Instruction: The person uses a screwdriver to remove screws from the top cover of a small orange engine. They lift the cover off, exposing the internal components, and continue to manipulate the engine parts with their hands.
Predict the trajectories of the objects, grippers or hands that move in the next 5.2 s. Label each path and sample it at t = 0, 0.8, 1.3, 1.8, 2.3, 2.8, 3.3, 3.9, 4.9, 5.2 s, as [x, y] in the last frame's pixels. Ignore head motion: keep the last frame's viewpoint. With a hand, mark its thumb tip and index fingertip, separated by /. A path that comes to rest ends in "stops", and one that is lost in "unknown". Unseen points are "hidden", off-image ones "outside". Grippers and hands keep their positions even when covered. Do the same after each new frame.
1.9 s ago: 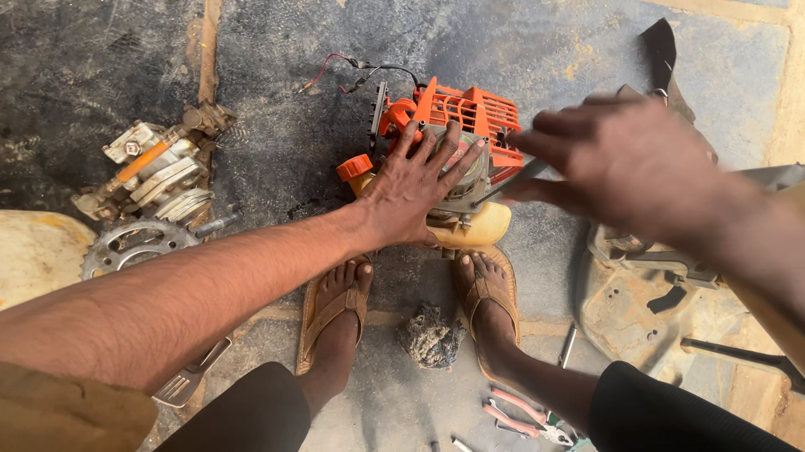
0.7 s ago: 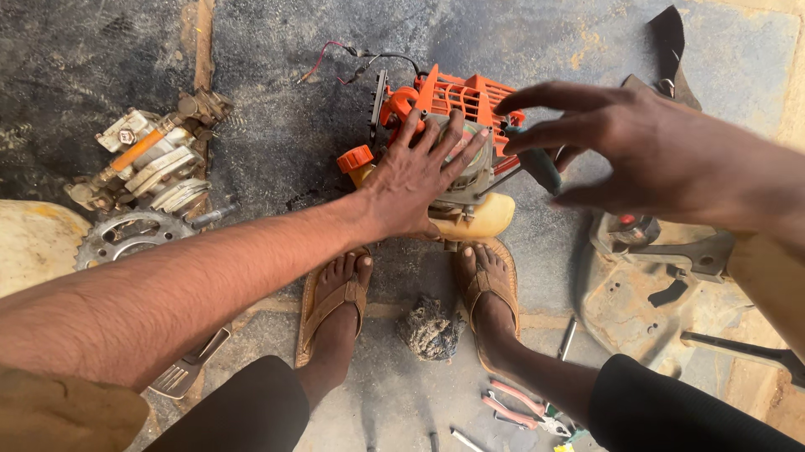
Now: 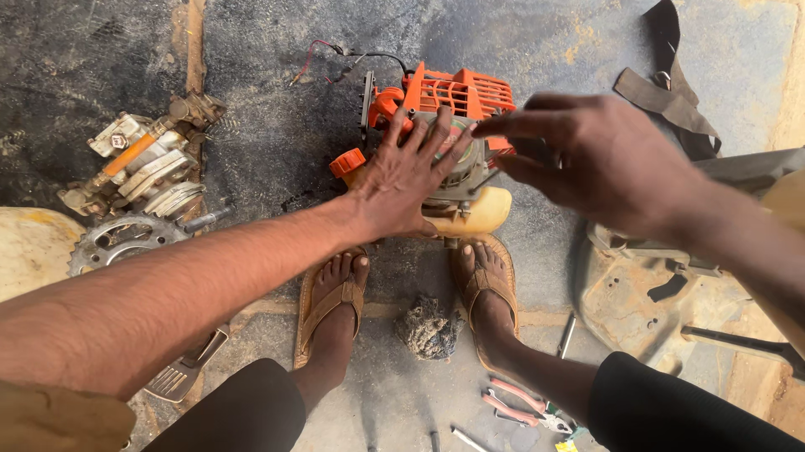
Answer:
small orange engine with yellow fuel tank: [438, 153] [435, 152] [438, 154] [436, 155] [440, 149] [430, 148] [431, 148] [431, 148] [420, 144] [423, 146]
teal T-handle screwdriver: [523, 154] [499, 169] [484, 201] [494, 203] [469, 150] [459, 118] [458, 116] [455, 135] [457, 140] [456, 125]
left hand: [447, 240]/[469, 129] [448, 244]/[466, 128] [432, 246]/[469, 144] [434, 241]/[470, 143] [399, 173]/[459, 146] [416, 170]/[432, 153] [436, 159]/[433, 153] [434, 166]/[426, 157] [441, 153]/[438, 141] [430, 144]/[446, 140]
right hand: [505, 165]/[484, 144] [511, 174]/[499, 113] [482, 200]/[481, 176] [492, 214]/[495, 198] [471, 172]/[474, 154] [473, 129]/[465, 113] [465, 127]/[458, 113] [475, 136]/[444, 129] [457, 107]/[478, 97] [499, 131]/[433, 118]

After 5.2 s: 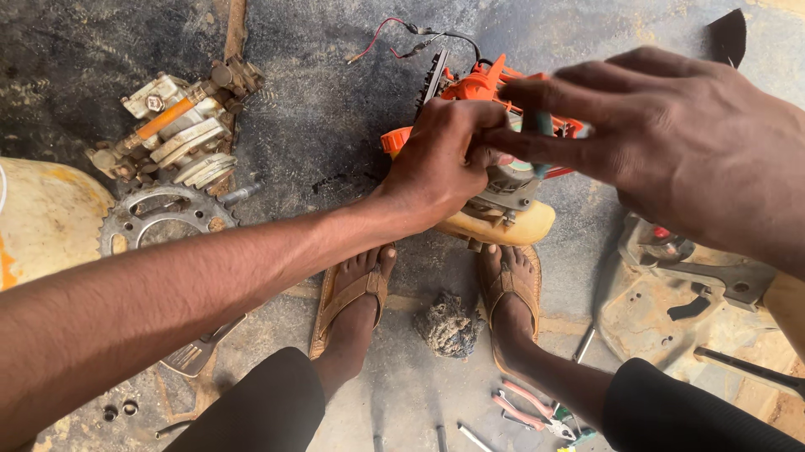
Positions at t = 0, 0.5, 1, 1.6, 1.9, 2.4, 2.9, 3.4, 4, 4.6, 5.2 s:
teal T-handle screwdriver: [537, 138] [539, 153] [544, 159] [550, 146] [550, 152] [553, 148] [554, 152] [543, 157] [553, 151] [541, 140] [550, 146]
left hand: [491, 150]/[512, 148] [519, 168]/[516, 165] [524, 172]/[526, 169] [523, 169]/[528, 164] [517, 172]/[527, 169] [524, 170]/[529, 164] [524, 173]/[523, 170] [517, 173]/[517, 168] [518, 174]/[518, 169] [512, 168]/[516, 165] [511, 171]/[513, 160]
right hand: [586, 150]/[514, 127] [551, 124]/[571, 167] [577, 168]/[519, 138] [564, 158]/[554, 131] [561, 173]/[595, 152] [573, 172]/[590, 175] [559, 157]/[570, 135] [559, 161]/[564, 125] [564, 132]/[552, 121] [567, 168]/[588, 168] [549, 150]/[544, 119]

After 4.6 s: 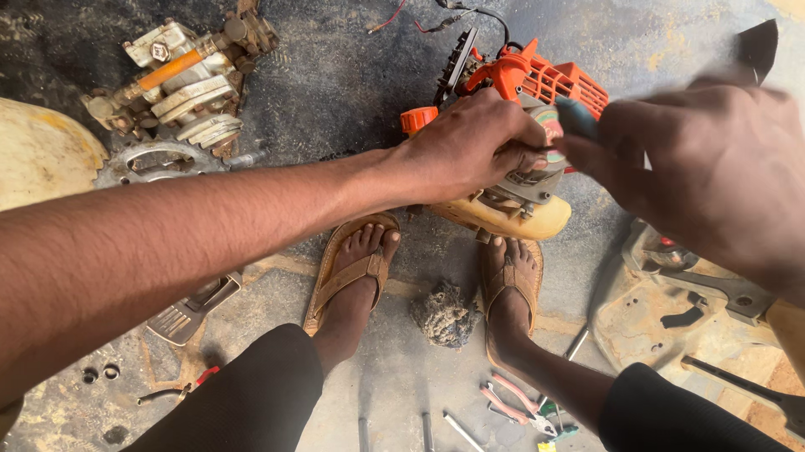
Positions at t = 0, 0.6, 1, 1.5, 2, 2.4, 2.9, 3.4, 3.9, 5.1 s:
teal T-handle screwdriver: [575, 131] [586, 136] [584, 134] [580, 130] [583, 131] [585, 131] [583, 145] [574, 139] [574, 140] [568, 132]
left hand: [540, 158]/[544, 155] [538, 160]/[540, 150] [539, 158]/[541, 150] [537, 160]/[539, 151] [536, 161]/[534, 153] [538, 158]/[539, 151] [532, 164]/[529, 160] [531, 163]/[531, 153] [529, 163]/[530, 159] [523, 164]/[520, 163]
right hand: [601, 160]/[621, 163] [592, 136]/[590, 104] [595, 122]/[604, 112] [605, 146]/[628, 145] [605, 109]/[601, 100] [606, 118]/[604, 95] [584, 137]/[581, 112] [585, 164]/[614, 136] [606, 161]/[630, 155] [577, 153]/[615, 128]

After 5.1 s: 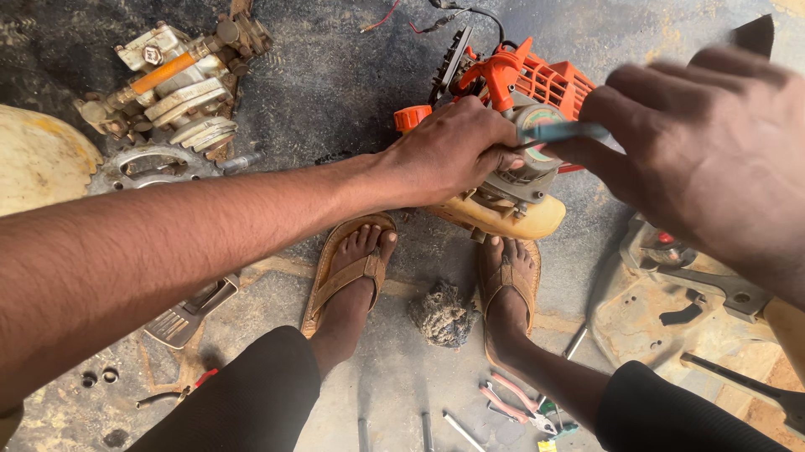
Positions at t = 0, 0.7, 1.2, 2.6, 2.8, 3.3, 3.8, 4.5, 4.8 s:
small orange engine with yellow fuel tank: [501, 137] [496, 145] [497, 141] [494, 153] [492, 152] [498, 156] [498, 159] [527, 163] [512, 178]
teal T-handle screwdriver: [557, 134] [546, 122] [562, 124] [459, 133] [454, 130] [480, 124] [509, 83] [658, 128] [626, 88]
left hand: [514, 166]/[511, 165] [504, 156]/[481, 161] [529, 216]/[565, 179] [524, 183]/[561, 152] [525, 181]/[560, 151] [534, 174]/[568, 146] [507, 177]/[533, 161] [432, 162]/[507, 104] [506, 234]/[498, 115]
right hand: [565, 156]/[601, 131] [542, 125]/[533, 99] [586, 159]/[537, 92] [452, 167]/[468, 117] [459, 155]/[455, 95] [452, 133]/[493, 97] [506, 107]/[504, 72] [644, 131]/[654, 94] [619, 84]/[625, 64]

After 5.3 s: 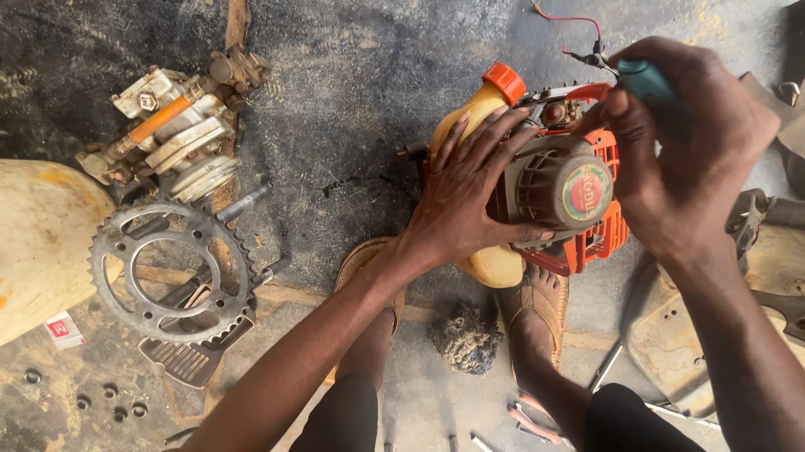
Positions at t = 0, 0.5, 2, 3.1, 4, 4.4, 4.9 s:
teal T-handle screwdriver: [639, 85] [658, 86] [610, 127] [601, 133] [657, 211] [584, 250] [560, 251]
left hand: [543, 249]/[529, 129] [545, 250]/[530, 134] [533, 254]/[498, 135] [534, 255]/[496, 138] [534, 260]/[500, 138] [536, 254]/[497, 137] [536, 250]/[493, 139]
right hand: [615, 92]/[627, 69] [629, 83]/[644, 59] [581, 161]/[544, 173] [581, 173]/[548, 168] [635, 232]/[604, 242] [604, 290]/[586, 310] [593, 251]/[603, 300]

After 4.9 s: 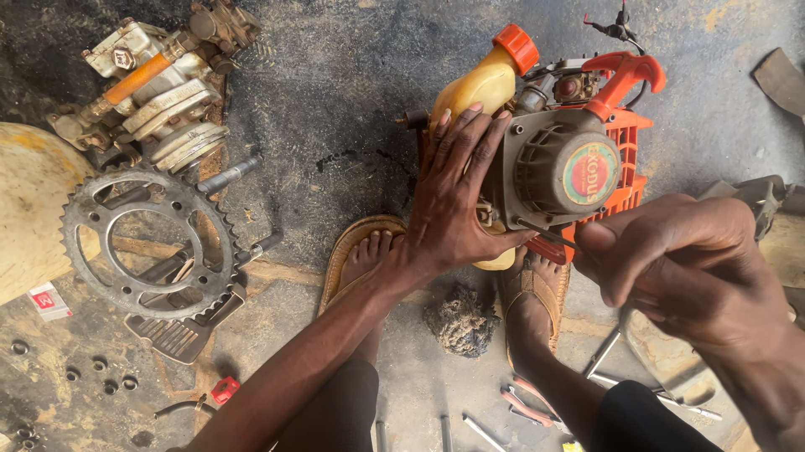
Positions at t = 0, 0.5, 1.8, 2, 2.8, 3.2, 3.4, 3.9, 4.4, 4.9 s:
teal T-handle screwdriver: [569, 244] [622, 246] [731, 240] [723, 257] [708, 269] [730, 247] [718, 255] [718, 251] [715, 252] [708, 262]
left hand: [541, 238]/[500, 115] [532, 239]/[520, 104] [561, 222]/[605, 180] [585, 231]/[615, 197] [607, 244]/[646, 243] [664, 262]/[672, 243] [653, 242]/[676, 239] [651, 263]/[674, 255] [643, 231]/[668, 235] [675, 275]/[681, 256]
right hand: [606, 245]/[613, 300] [626, 276]/[622, 294] [765, 182]/[764, 226] [713, 226]/[690, 266] [786, 317]/[788, 269] [721, 272]/[747, 277] [775, 276]/[782, 253] [726, 281]/[735, 296] [772, 285]/[751, 241] [736, 264]/[717, 286]

